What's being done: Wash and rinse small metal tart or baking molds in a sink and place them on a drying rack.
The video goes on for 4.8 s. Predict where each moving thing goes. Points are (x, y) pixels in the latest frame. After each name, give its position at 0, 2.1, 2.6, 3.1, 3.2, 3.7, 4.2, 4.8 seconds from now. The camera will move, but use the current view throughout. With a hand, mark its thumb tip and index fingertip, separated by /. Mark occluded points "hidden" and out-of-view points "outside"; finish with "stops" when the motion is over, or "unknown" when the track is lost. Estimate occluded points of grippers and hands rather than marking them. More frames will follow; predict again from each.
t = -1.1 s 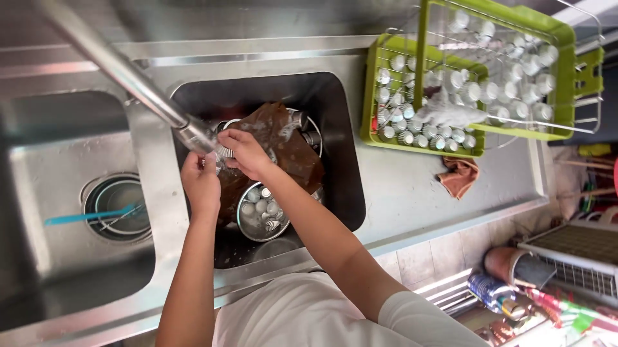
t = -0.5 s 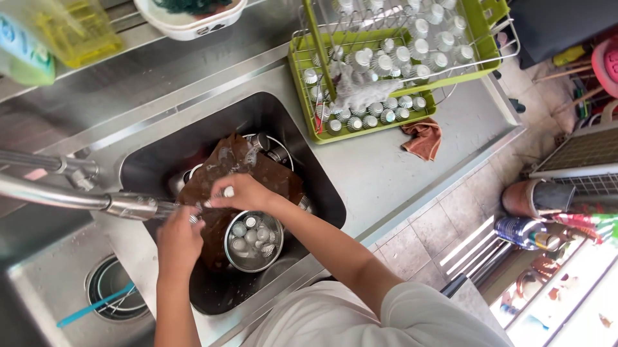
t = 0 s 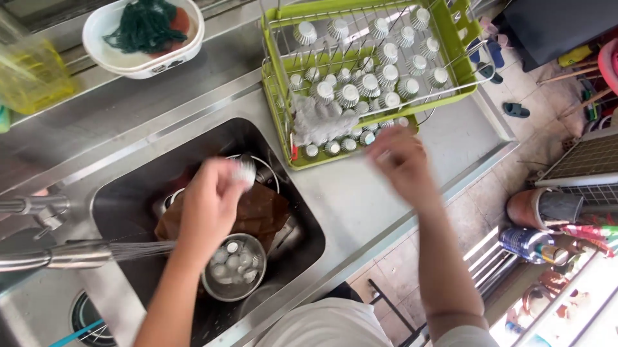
small fluted metal tart mold: (243, 173) hidden (357, 21) (357, 21) (357, 21) hidden hidden hidden
small fluted metal tart mold: (383, 157) (429, 34) (428, 41) (428, 39) (429, 39) hidden hidden hidden
right hand: (371, 160)/(370, 154) (423, 37)/(424, 24) (429, 31)/(432, 25) (430, 36)/(435, 28) (431, 35)/(437, 29) (316, 148)/(318, 153) (249, 265)/(235, 250) (255, 272)/(254, 272)

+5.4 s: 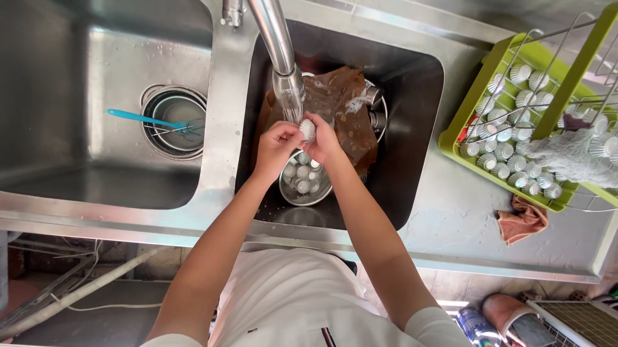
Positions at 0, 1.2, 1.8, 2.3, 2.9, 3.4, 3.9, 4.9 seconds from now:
small fluted metal tart molds: (289, 136) (287, 112) (292, 123) (292, 114) (284, 116) hidden hidden (296, 132)
small fluted metal tart molds: (307, 130) (308, 115) (308, 120) (308, 113) (306, 109) (314, 106) (317, 120) (310, 110)
left hand: (302, 137)/(301, 136) (294, 111)/(286, 111) (302, 122)/(297, 118) (299, 117)/(292, 115) (307, 112)/(305, 104) (302, 145)/(316, 107) (300, 143)/(312, 119) (297, 106)/(295, 108)
right hand: (309, 114)/(301, 119) (306, 120)/(307, 103) (299, 127)/(298, 117) (296, 119)/(298, 105) (314, 104)/(306, 92) (326, 88)/(311, 93) (330, 89)/(308, 108) (337, 86)/(303, 97)

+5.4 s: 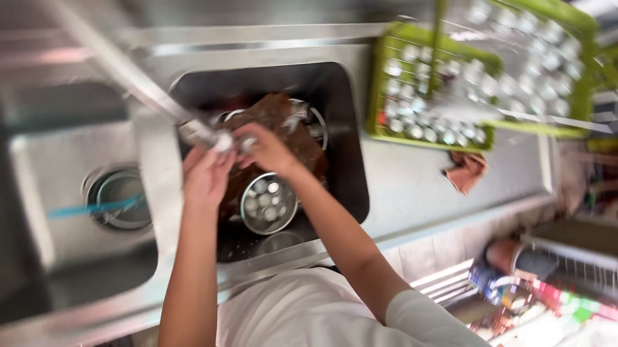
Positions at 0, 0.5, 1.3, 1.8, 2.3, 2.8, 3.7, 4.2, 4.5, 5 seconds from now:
small fluted metal tart molds: (222, 143) (259, 192) hidden hidden hidden hidden hidden hidden hidden hidden
small fluted metal tart molds: (246, 146) (318, 191) hidden hidden hidden hidden hidden hidden hidden hidden
small fluted metal tart mold: hidden hidden hidden hidden hidden (229, 151) (214, 158) (188, 162) (209, 157) (194, 150)
small fluted metal tart mold: hidden hidden hidden hidden hidden hidden (232, 159) (228, 156) (235, 150) (230, 146)
left hand: (215, 150)/(214, 138) (263, 189)/(261, 178) (429, 113)/(430, 104) (260, 204)/(261, 201) (264, 217)/(264, 215) (218, 153)/(220, 148) (209, 154)/(211, 148) (181, 152)/(198, 150) (217, 155)/(214, 140) (201, 145)/(206, 145)
right hand: (250, 147)/(237, 134) (316, 196)/(314, 178) (474, 115)/(486, 110) (371, 158)/(370, 155) (278, 223)/(268, 211) (269, 235)/(257, 225) (224, 165)/(219, 156) (221, 148)/(212, 141) (228, 152)/(223, 139) (221, 157)/(212, 146)

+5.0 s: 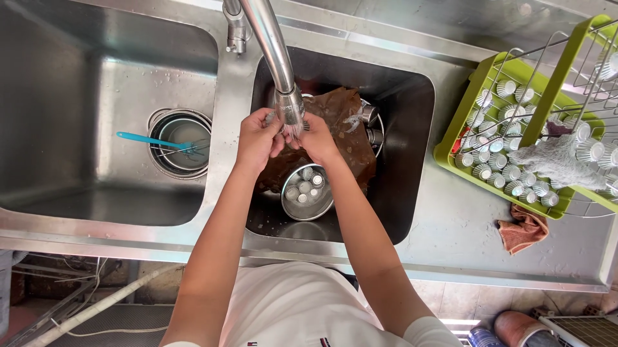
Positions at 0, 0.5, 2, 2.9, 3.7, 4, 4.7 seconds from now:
small fluted metal tart mold: (271, 120) (292, 127) outside hidden hidden hidden hidden
small fluted metal tart mold: (302, 125) (301, 123) outside hidden hidden hidden hidden
small fluted metal tart molds: hidden hidden hidden hidden hidden (301, 161) (275, 145)
small fluted metal tart molds: hidden hidden hidden hidden hidden (311, 169) (296, 144)
left hand: (279, 117)/(283, 117) (300, 121)/(301, 123) outside outside (302, 199)/(303, 192) (301, 161)/(300, 159) (280, 146)/(278, 139)
right hand: (291, 133)/(286, 120) (297, 125)/(291, 119) outside (604, 84)/outside (310, 212)/(304, 201) (319, 154)/(303, 156) (292, 133)/(292, 131)

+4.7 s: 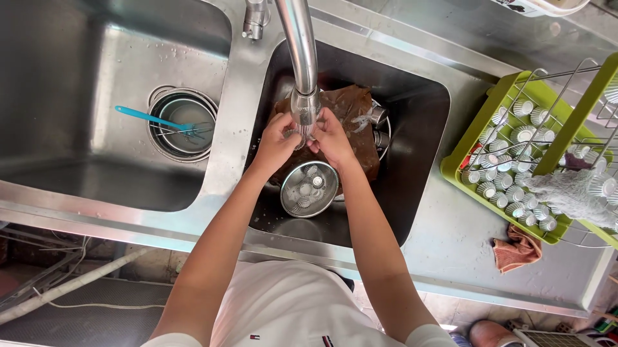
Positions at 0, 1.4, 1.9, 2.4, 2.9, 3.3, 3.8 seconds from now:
small fluted metal tart molds: (292, 134) (300, 134) (300, 139) (320, 94) (312, 92) (316, 138) (422, 210)
small fluted metal tart molds: (312, 135) (320, 143) (324, 130) (307, 140) (318, 137) (341, 148) (476, 242)
left hand: (297, 135)/(295, 128) (297, 112)/(301, 107) (304, 112)/(310, 115) (319, 106)/(315, 103) (312, 103)/(309, 106) (317, 139)/(324, 129) (425, 199)/(423, 202)
right hand: (309, 124)/(309, 121) (321, 145)/(316, 127) (329, 110)/(317, 126) (316, 107)/(312, 100) (314, 130)/(313, 125) (356, 144)/(348, 135) (489, 245)/(471, 229)

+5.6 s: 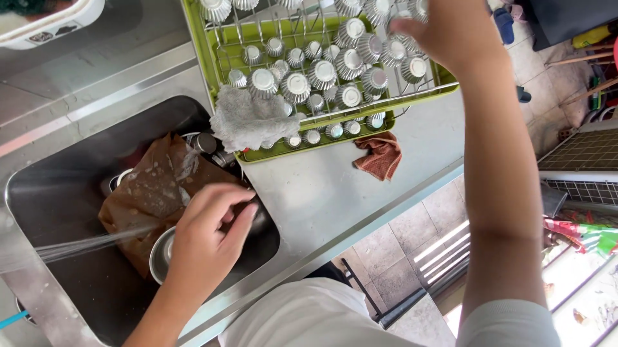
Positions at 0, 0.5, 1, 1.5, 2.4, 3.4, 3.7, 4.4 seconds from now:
small fluted metal tart molds: hidden hidden (176, 230) (93, 231) (77, 255) (60, 244) (55, 248) (164, 242)
small fluted metal tart molds: hidden hidden hidden (107, 228) (92, 233) (91, 229) (102, 236) (228, 233)
left hand: (253, 210)/(249, 198) (183, 250)/(178, 229) (175, 236)/(171, 232) (99, 229)/(98, 236) (58, 255)/(69, 246) (39, 232)/(52, 235) (48, 226)/(53, 230) (175, 242)/(178, 228)

